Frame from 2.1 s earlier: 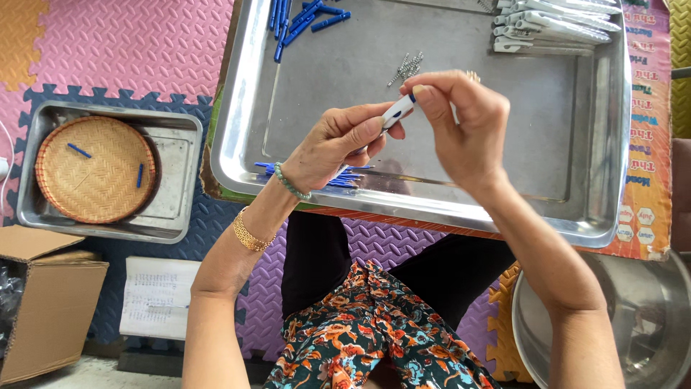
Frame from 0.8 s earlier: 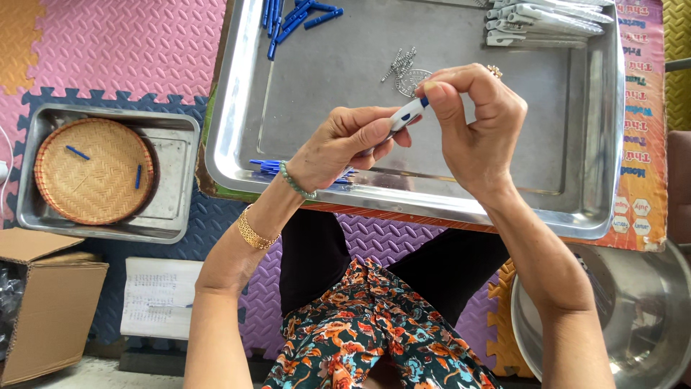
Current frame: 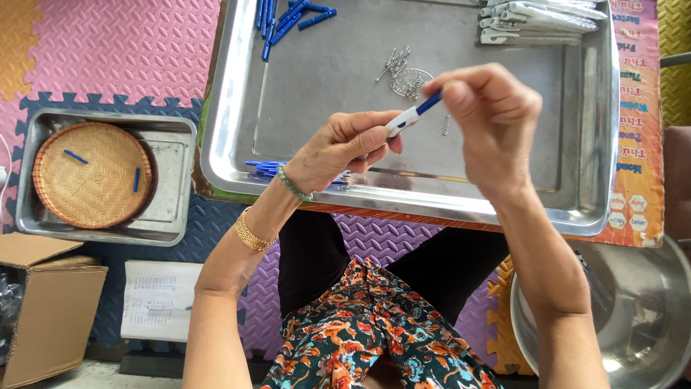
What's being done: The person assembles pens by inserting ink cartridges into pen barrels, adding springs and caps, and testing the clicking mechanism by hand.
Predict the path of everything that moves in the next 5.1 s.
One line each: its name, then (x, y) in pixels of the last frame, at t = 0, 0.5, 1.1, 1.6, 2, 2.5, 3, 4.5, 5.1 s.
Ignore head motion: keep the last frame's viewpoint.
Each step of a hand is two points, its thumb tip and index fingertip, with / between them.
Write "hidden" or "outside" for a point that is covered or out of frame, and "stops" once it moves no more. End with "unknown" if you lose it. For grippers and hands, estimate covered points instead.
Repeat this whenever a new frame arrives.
white and clear pen barrel: (382, 134) (375, 139) (366, 151) (368, 156) (370, 158) (381, 146) (393, 148) (417, 172) (450, 182)
blue pen plunger: (431, 102) (440, 98) (423, 105) (423, 111) (420, 121) (410, 116) hidden hidden (487, 149)
left hand: (383, 133)/(410, 115) (378, 139)/(402, 116) (368, 147)/(394, 117) (372, 151)/(398, 121) (375, 154)/(401, 124) (381, 138)/(409, 117) (392, 139)/(419, 126) (417, 167)/(436, 145) (449, 175)/(470, 169)
right hand: (446, 83)/(435, 86) (477, 63)/(466, 71) (453, 70)/(452, 87) (429, 92)/(430, 92) (418, 99)/(442, 114) (418, 130)/(407, 102) (431, 123)/(422, 112) (443, 141)/(446, 134) (529, 176)/(502, 139)

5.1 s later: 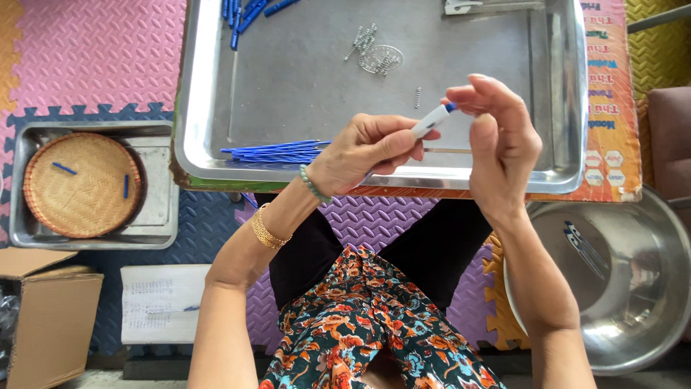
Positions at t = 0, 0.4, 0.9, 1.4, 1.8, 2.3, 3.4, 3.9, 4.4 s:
white and clear pen barrel: (408, 138) (636, 191) (520, 246) stops
thin blue ink cartridge: hidden hidden (305, 145) (299, 127) (301, 120) (313, 123) (305, 86) (318, 76) (297, 38)
small metal spring: (417, 97) (417, 97) (417, 97) (417, 97) (377, 116) (360, 122) (346, 107) (366, 100) (352, 63)
white and clear pen barrel: hidden hidden hidden hidden hidden hidden hidden outside (418, 76)
left hand: (413, 137)/(435, 130) (413, 143)/(429, 113) (294, 147)/(291, 144) (294, 128)/(290, 129) (294, 120)/(294, 122) (302, 120)/(303, 123) (333, 96)/(328, 82) (342, 86)/(346, 77) (327, 44)/(331, 32)
right hand: (480, 121)/(457, 92) (595, 184)/(624, 161) (571, 262)/(584, 258) (424, 100)/(437, 80) (381, 113)/(378, 109) (368, 120)/(363, 119) (347, 109)/(352, 102) outside (433, 80)/(431, 69)

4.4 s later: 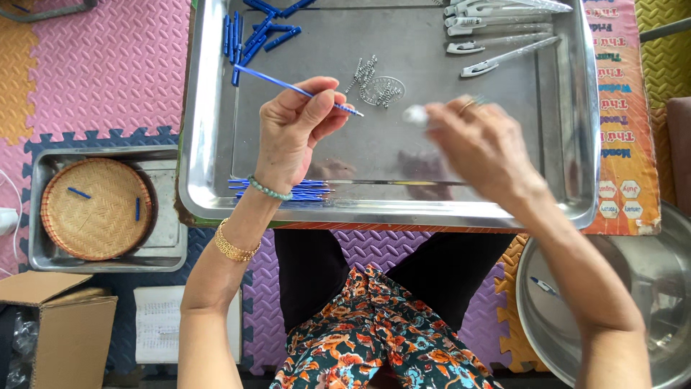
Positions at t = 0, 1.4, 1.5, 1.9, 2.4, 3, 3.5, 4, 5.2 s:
thin blue ink cartridge: (299, 91) (326, 150) (278, 137) (253, 166) hidden hidden hidden hidden hidden
white and clear pen barrel: (423, 117) (313, 137) (266, 128) (246, 152) (274, 141) (324, 157) (328, 161) (330, 159) (368, 149)
blue pen plunger: (283, 39) (283, 39) (283, 39) (281, 43) (334, 77) (362, 122) (367, 134) (360, 139) hidden
left hand: (329, 96)/(333, 83) (311, 126)/(305, 100) (270, 117)/(262, 92) (231, 124)/(237, 98) (294, 147)/(291, 119) (347, 161)/(345, 131) (353, 171)/(348, 136) (351, 165)/(346, 132) (381, 158)/(384, 125)
right hand: (439, 120)/(436, 110) (327, 138)/(321, 115) (327, 109)/(323, 89) (296, 48)/(280, 39) (326, 81)/(333, 82) (358, 120)/(362, 105) (363, 129)/(363, 127) (359, 135)/(365, 120) (401, 133)/(392, 115)

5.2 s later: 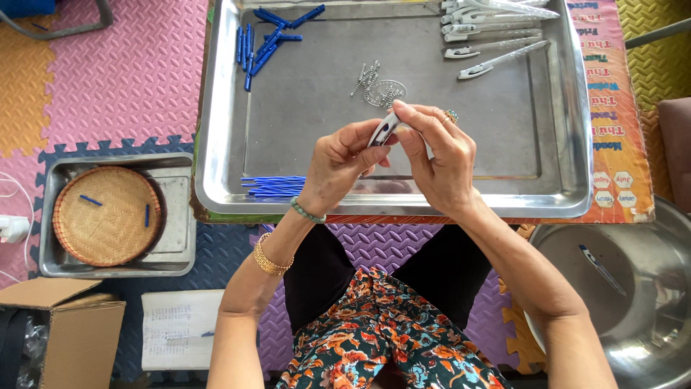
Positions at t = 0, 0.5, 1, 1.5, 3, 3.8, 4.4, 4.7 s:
white and clear pen barrel: (375, 142) (388, 144) (386, 137) (460, 171) hidden hidden hidden hidden
thin blue ink cartridge: hidden hidden hidden hidden hidden (294, 148) (303, 146) (315, 150)
small metal spring: hidden hidden hidden hidden hidden (403, 113) (390, 118) (366, 135)
thin blue ink cartridge: hidden hidden hidden hidden hidden (298, 151) (277, 153) (265, 154)
left hand: (387, 151)/(389, 120) (396, 155)/(399, 123) (399, 147)/(401, 114) (453, 177)/(465, 165) (305, 163)/(303, 152) (306, 151)/(308, 146) (320, 139)/(329, 127) (331, 147)/(345, 134)
right hand: (406, 125)/(397, 108) (421, 113)/(421, 113) (422, 125)/(414, 106) (461, 171)/(449, 153) (459, 109)/(454, 98) (408, 110)/(409, 101) (395, 119)/(392, 113) (372, 132)/(367, 128)

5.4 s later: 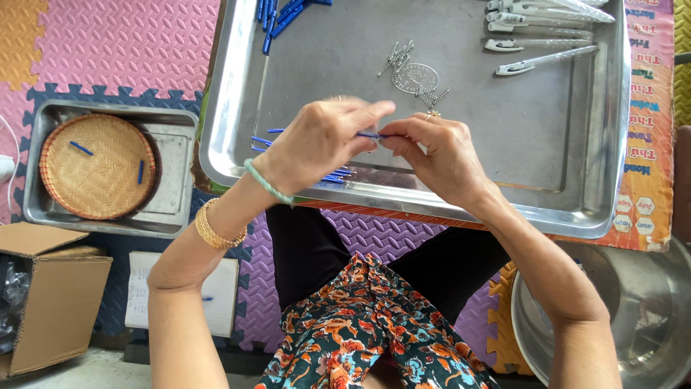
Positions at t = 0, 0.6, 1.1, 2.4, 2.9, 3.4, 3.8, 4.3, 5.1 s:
thin blue ink cartridge: (365, 134) (361, 89) (339, 72) (273, 115) (275, 138) hidden hidden hidden hidden
small metal spring: (382, 137) (411, 117) (388, 103) hidden hidden hidden hidden hidden hidden
white and clear pen barrel: (545, 61) (545, 61) (501, 102) (256, 102) (262, 113) (318, 118) (340, 131) (356, 149) (364, 130)
blue pen plunger: hidden hidden hidden hidden (302, 40) (364, 60) (386, 79) (400, 92) (420, 101)
left hand: (378, 142)/(395, 106) (388, 100)/(400, 92) (370, 84)/(373, 72) (253, 90)/(261, 67) (272, 102)/(277, 74) (338, 122)/(346, 87) (358, 134)/(368, 99) (371, 143)/(385, 104) (385, 137)/(393, 110)
right hand: (387, 140)/(383, 134) (469, 108)/(466, 80) (503, 105)/(510, 97) (313, 41)/(301, 26) (309, 46)/(310, 39) (364, 50)/(378, 42) (386, 72)/(403, 63) (395, 86)/(414, 74) (413, 96)/(430, 91)

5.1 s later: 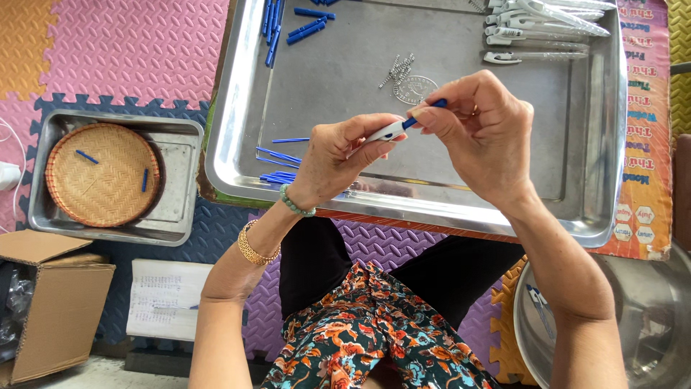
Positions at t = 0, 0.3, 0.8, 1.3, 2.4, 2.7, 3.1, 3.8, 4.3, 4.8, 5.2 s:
white and clear pen barrel: (369, 142) (373, 140) (382, 133) (435, 144) (566, 304) hidden hidden hidden hidden hidden hidden
blue pen plunger: (424, 113) (423, 113) (446, 109) (468, 105) hidden hidden hidden hidden hidden hidden hidden
thin blue ink cartridge: (299, 139) (299, 139) (299, 139) (299, 139) (319, 141) (320, 144) (320, 147) (322, 152) (321, 154) (327, 154) (332, 155)
small metal spring: hidden hidden hidden hidden hidden hidden hidden hidden (416, 85) (379, 154) (375, 157)
left hand: (390, 148)/(397, 122) (393, 148)/(399, 119) (399, 138)/(406, 108) (448, 147)/(461, 113) (309, 143)/(302, 143) (311, 145)/(303, 146) (315, 150)/(310, 149) (318, 153)/(311, 151) (320, 154)/(311, 152) (328, 152)/(318, 151) (331, 153)/(323, 152)
right hand: (418, 108)/(435, 104) (416, 109)/(432, 104) (426, 128)/(415, 102) (404, 184)/(424, 160) outside (510, 92)/(514, 76) (417, 69)/(412, 54) (422, 70)/(435, 76) (420, 79)/(423, 85) (387, 155)/(385, 151) (380, 156)/(379, 153)

